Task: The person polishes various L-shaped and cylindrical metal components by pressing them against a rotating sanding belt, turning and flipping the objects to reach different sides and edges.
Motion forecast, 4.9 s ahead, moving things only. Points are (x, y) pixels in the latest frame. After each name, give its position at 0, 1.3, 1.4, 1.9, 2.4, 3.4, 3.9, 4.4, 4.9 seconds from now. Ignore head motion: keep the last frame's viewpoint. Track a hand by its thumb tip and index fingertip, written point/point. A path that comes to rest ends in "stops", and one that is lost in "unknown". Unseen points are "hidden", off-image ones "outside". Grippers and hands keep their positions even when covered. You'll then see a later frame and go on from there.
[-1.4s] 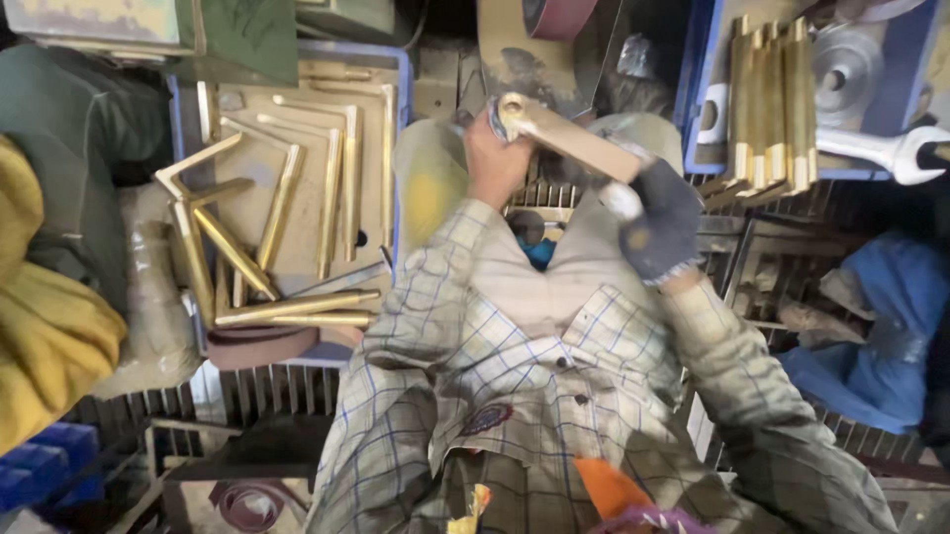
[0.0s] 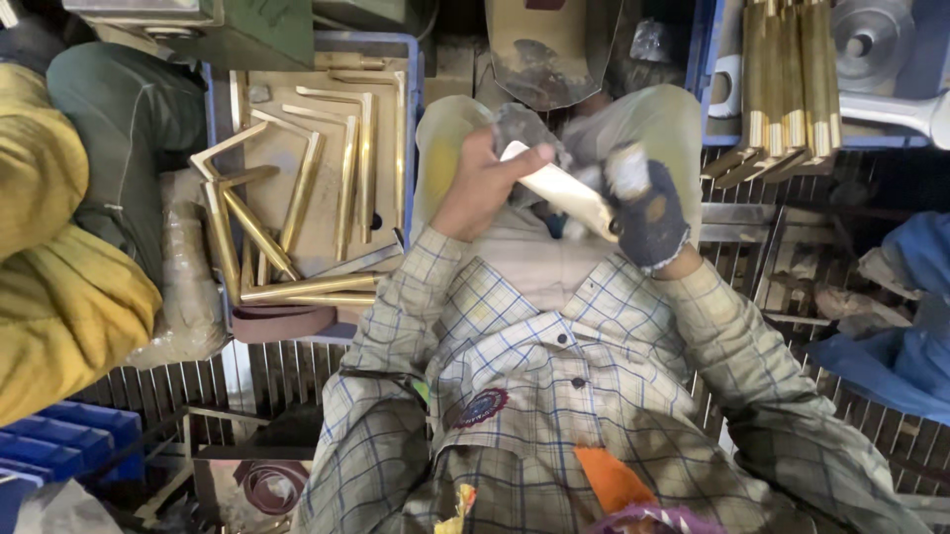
L-shaped brass lever handle: (572, 196) (571, 45) (573, 42) (567, 44) (570, 37) (564, 49) (538, 123) (577, 151) (556, 181)
small grey rag: (520, 131) (494, 42) (495, 34) (493, 27) (498, 25) (492, 29) (495, 80) (519, 82) (522, 78)
left hand: (549, 153)/(548, 145) (479, 28)/(482, 22) (481, 21)/(484, 14) (482, 6)/(488, 8) (485, 8)/(490, 5) outside/(492, 2) (551, 147)/(508, 44) (557, 117)/(546, 88) (495, 31)/(512, 16)
right hand: (637, 164)/(610, 128) (554, 32)/(554, 25) (557, 22)/(556, 10) (559, 13)/(554, 4) (559, 6)/(558, 1) (552, 23)/(551, 13) (542, 183)/(538, 146) (576, 187)/(588, 135) (588, 165)/(564, 152)

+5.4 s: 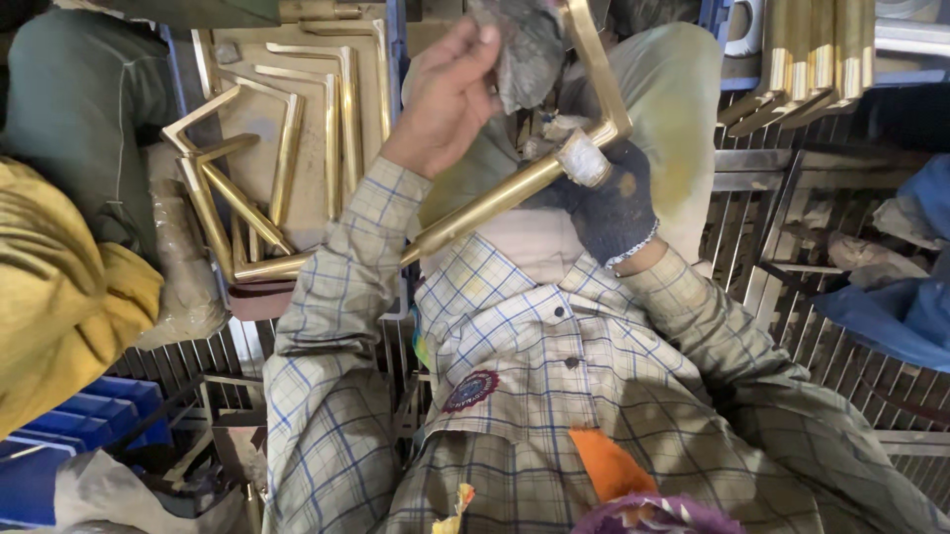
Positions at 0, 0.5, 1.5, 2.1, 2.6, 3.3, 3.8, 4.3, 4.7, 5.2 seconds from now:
L-shaped brass lever handle: (557, 163) (614, 99) (672, 97) (644, 14) outside outside outside (661, 54) (647, 150) (701, 92)
small grey rag: (524, 52) (561, 14) (553, 55) (546, 18) (537, 8) outside (531, 1) (544, 39) (488, 94) (257, 142)
left hand: (486, 34)/(512, 14) (592, 41)/(598, 5) (528, 45)/(545, 28) outside outside outside outside (536, 11)/(551, 6) (481, 100)/(494, 81) (285, 131)/(274, 133)
right hand: (581, 141)/(558, 123) (559, 193)/(605, 115) (674, 90)/(652, 67) outside outside outside outside (652, 32)/(634, 23) (598, 168)/(619, 131) unknown

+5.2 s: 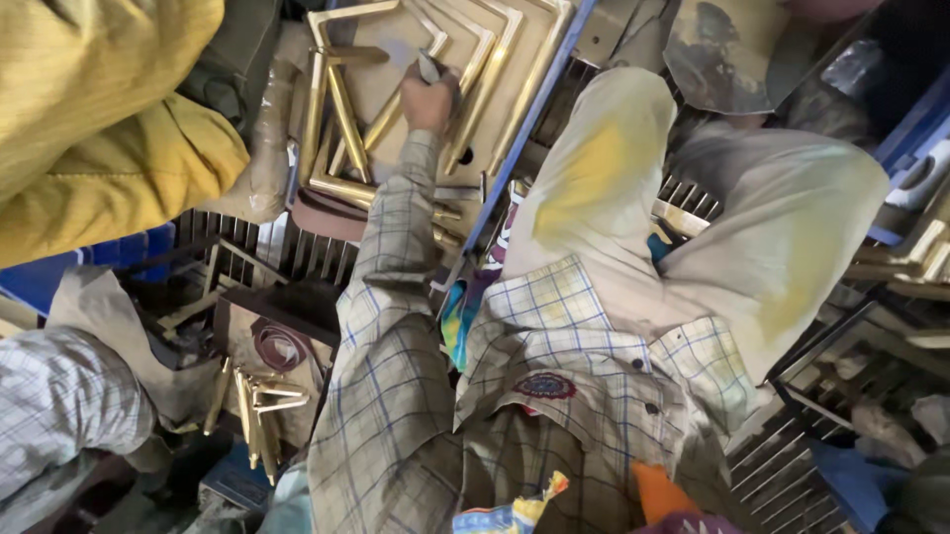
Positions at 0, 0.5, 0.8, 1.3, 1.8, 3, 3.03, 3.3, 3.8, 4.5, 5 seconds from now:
L-shaped brass lever handle: (924, 222) outside outside outside stops
L-shaped brass lever handle: (537, 67) (537, 67) (531, 103) (597, 143) (922, 211) (915, 46) (912, 40) (907, 32) (909, 25) (892, 45) (901, 47)
small grey rag: (429, 70) (519, 89) (492, 129) (514, 118) (655, 155) (727, 31) (727, 28) (734, 28) (739, 29) (756, 41) (759, 42)
left hand: (461, 70)/(447, 66) (518, 111)/(513, 98) (511, 139)/(498, 124) (539, 141)/(535, 137) (651, 123)/(679, 117) (726, 22)/(728, 21) (726, 20)/(728, 20) (734, 10)/(736, 20) (737, 9)/(741, 13) (754, 19)/(759, 18) (765, 22)/(771, 17)

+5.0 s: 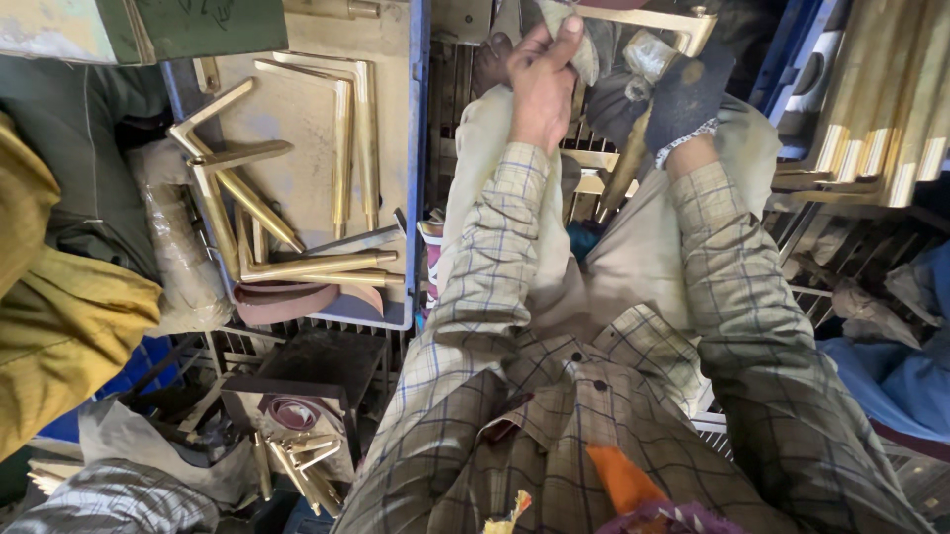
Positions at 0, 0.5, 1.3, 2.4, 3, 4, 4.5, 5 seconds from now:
L-shaped brass lever handle: (665, 77) (666, 81) (639, 302) (617, 70) (615, 73) (637, 73) (663, 69) (667, 68)
small grey rag: (576, 44) (586, 51) (526, 264) (524, 50) (538, 40) (554, 41) (570, 39) (575, 42)
left hand: (573, 25)/(579, 15) (578, 30)/(583, 19) (532, 299)/(552, 253) (521, 36)/(529, 32) (529, 13)/(537, 15) (550, 16)/(557, 16) (568, 20)/(574, 22) (576, 24)/(582, 24)
right hand: (655, 75)/(659, 51) (667, 66)/(679, 45) (648, 309)/(673, 264) (620, 58)/(630, 46) (625, 45)/(634, 37) (640, 56)/(635, 39) (658, 61)/(654, 46) (662, 66)/(658, 52)

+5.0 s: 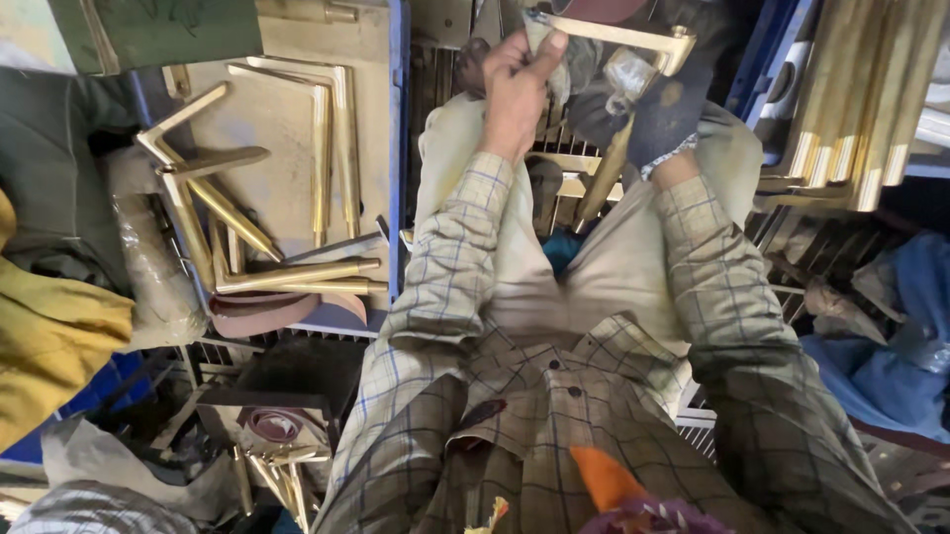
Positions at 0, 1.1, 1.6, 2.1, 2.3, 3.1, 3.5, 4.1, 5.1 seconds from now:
L-shaped brass lever handle: (647, 86) (654, 95) (640, 208) (595, 281) (576, 297) (598, 305) (657, 320) (668, 208) (680, 93)
small grey rag: (558, 62) (580, 77) (550, 157) (542, 237) (542, 273) (555, 283) (562, 248) (564, 131) (571, 74)
left hand: (558, 45)/(564, 45) (570, 53)/(576, 54) (561, 183)/(573, 166) (561, 289)/(556, 225) (593, 340)/(564, 249) (574, 301)/(589, 260) (539, 234)/(553, 222) (553, 112)/(570, 110) (557, 38)/(571, 36)
right hand: (642, 83)/(639, 69) (660, 79)/(654, 63) (660, 234)/(659, 199) (604, 320)/(611, 290) (579, 323)/(607, 300) (586, 312)/(613, 272) (713, 318)/(694, 229) (698, 219)/(669, 188) (695, 96)/(680, 87)

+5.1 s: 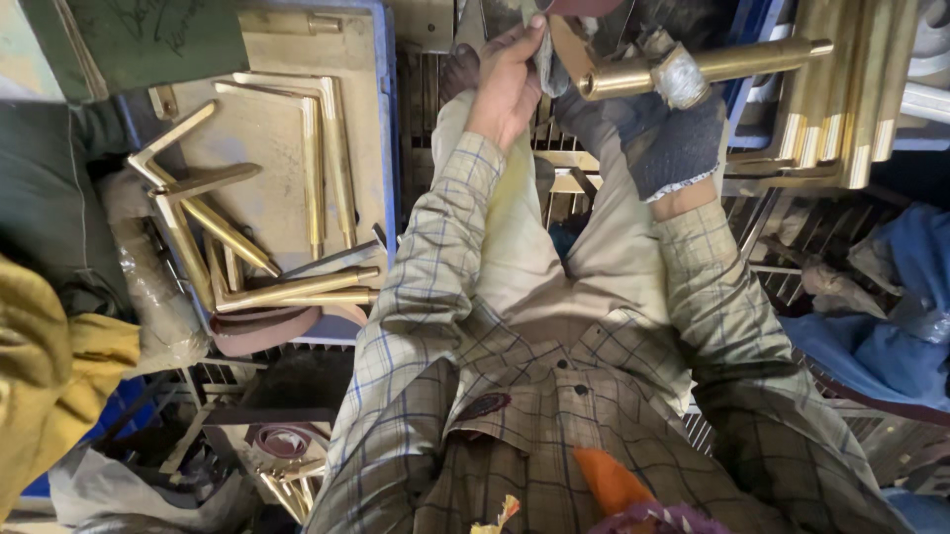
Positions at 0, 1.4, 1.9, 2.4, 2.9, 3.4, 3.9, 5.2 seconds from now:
L-shaped brass lever handle: (661, 71) (650, 37) (664, 94) (688, 312) (657, 302) (629, 242) (573, 133) (569, 95)
small grey rag: (549, 59) (547, 41) (552, 65) (556, 224) (535, 280) (535, 273) (526, 176) (538, 73)
left hand: (533, 23)/(548, 21) (530, 6)/(538, 7) (542, 34)/(554, 28) (537, 233)/(563, 206) (551, 306)/(561, 265) (550, 289)/(545, 234) (539, 204)/(528, 178) (553, 56)/(544, 54)
right hand: (675, 72)/(659, 64) (667, 34)/(658, 33) (680, 98)/(665, 91) (668, 303)/(652, 262) (667, 306)/(672, 260) (631, 237)/(663, 193) (588, 124)/(582, 90) (585, 50)/(586, 46)

